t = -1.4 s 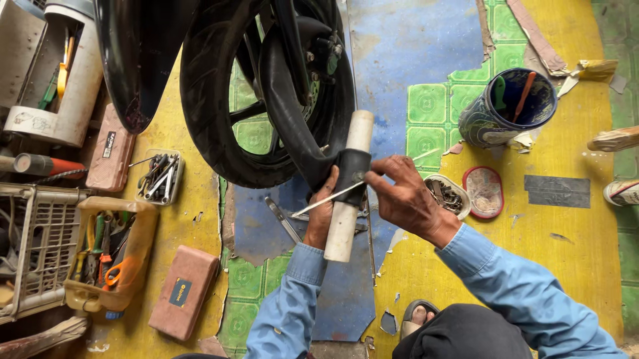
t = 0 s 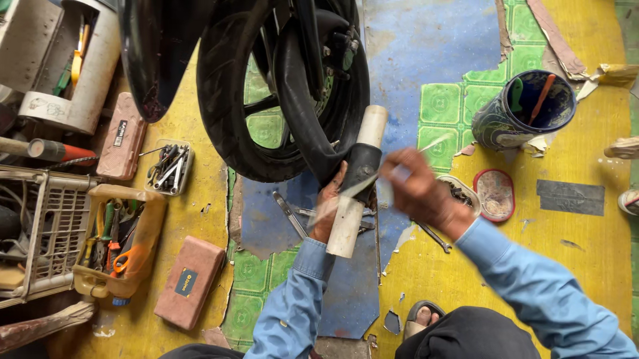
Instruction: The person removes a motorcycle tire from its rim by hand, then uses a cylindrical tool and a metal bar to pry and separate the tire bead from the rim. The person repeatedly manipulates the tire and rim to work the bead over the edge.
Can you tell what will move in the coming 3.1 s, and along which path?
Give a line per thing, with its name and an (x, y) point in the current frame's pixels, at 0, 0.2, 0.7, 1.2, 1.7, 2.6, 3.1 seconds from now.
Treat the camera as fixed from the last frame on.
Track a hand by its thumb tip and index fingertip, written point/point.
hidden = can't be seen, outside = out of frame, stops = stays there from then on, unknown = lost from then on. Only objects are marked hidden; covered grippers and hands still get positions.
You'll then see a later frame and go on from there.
thin metal blade: (349, 192) (354, 171) (345, 175) (347, 175) (353, 185) (338, 199) (335, 201)
left hand: (338, 167)/(361, 170) (339, 169)/(365, 176) (337, 166)/(358, 169) (338, 165)/(360, 175) (336, 165)/(360, 172) (345, 176)/(345, 164) (342, 174)/(342, 161)
right hand: (400, 171)/(387, 165) (402, 158)/(392, 153) (401, 158)/(389, 151) (400, 163)/(386, 156) (399, 165)/(388, 160) (389, 179)/(379, 176) (390, 187)/(375, 179)

